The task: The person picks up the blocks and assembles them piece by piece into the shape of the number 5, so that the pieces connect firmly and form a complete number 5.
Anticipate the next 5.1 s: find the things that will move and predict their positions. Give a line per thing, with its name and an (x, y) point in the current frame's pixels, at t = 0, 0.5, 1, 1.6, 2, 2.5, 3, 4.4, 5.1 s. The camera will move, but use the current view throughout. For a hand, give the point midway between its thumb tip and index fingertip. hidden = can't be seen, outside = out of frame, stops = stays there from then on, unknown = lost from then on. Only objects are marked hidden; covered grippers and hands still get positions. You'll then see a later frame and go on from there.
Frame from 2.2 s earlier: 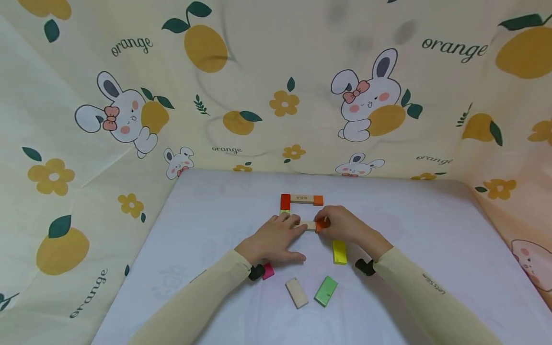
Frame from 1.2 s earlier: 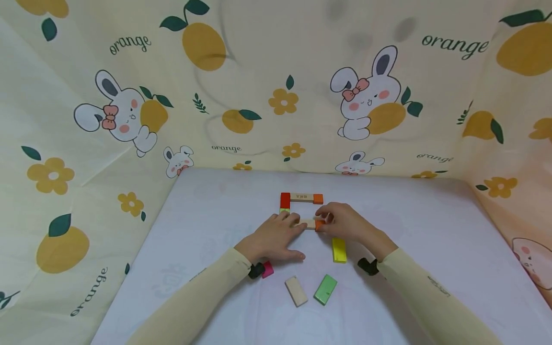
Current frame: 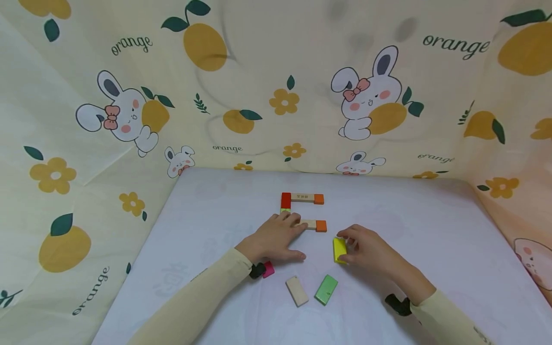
yellow rectangular block: (341, 250) (340, 249) (339, 249) (332, 245) (326, 242) (324, 242) stops
right hand: (342, 250) (341, 251) (339, 251) (333, 245) (327, 243) (324, 243) (324, 243) (327, 243) (330, 250)

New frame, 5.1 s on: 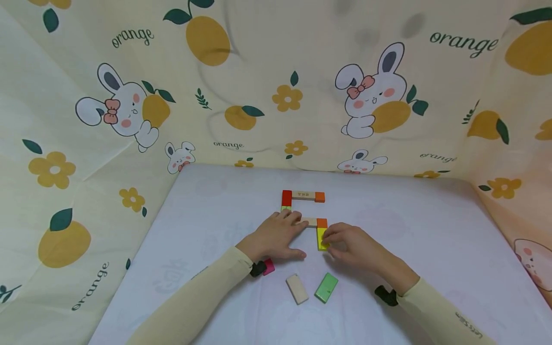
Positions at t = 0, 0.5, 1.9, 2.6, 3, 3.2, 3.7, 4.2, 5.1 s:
green rectangular block: (326, 287) (326, 287) (326, 287) (328, 283) (327, 281) (325, 275) (322, 266) (322, 259) (320, 259)
left hand: (312, 239) (312, 239) (327, 273) (332, 285) (330, 282) (328, 277) (326, 268) (323, 260) (323, 260)

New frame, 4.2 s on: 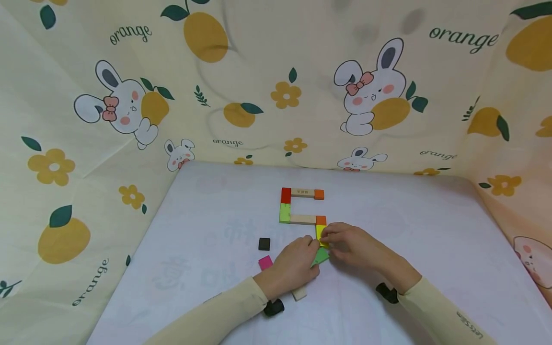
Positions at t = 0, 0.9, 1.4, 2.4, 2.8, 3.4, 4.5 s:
left hand: (322, 257) (322, 257) (323, 257) (321, 255) (307, 250) (300, 281) (303, 287)
right hand: (332, 246) (331, 248) (331, 247) (330, 247) (334, 248) (332, 261) (329, 264)

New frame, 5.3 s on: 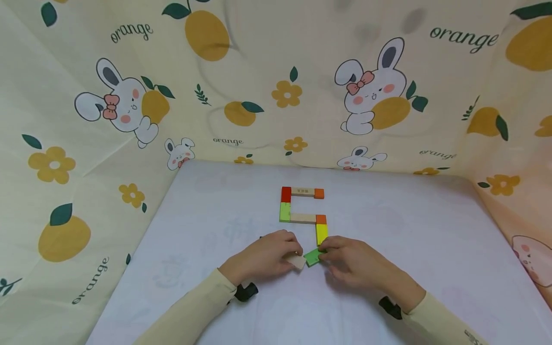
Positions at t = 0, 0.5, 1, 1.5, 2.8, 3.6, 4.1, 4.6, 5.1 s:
dark brown square block: (261, 238) (261, 238) (261, 238) (261, 238) (261, 238) (264, 243) (266, 243) (274, 241) (281, 242)
left hand: (302, 261) (301, 261) (301, 261) (301, 261) (283, 242) (270, 244) (272, 245) (280, 244) (288, 246)
right hand: (329, 263) (329, 264) (330, 263) (329, 262) (326, 263) (314, 270) stops

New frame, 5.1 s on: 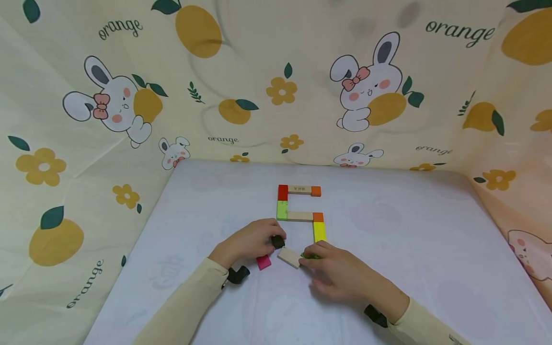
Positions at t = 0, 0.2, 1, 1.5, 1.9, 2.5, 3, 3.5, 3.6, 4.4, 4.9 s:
pink square block: (264, 262) (264, 262) (264, 262) (264, 262) (264, 262) (264, 262) (264, 261) (262, 252) (262, 246) (276, 230) (275, 232)
left hand: (285, 244) (286, 245) (285, 247) (284, 248) (284, 248) (276, 248) (270, 262) (269, 253) (270, 247) (282, 230) (281, 233)

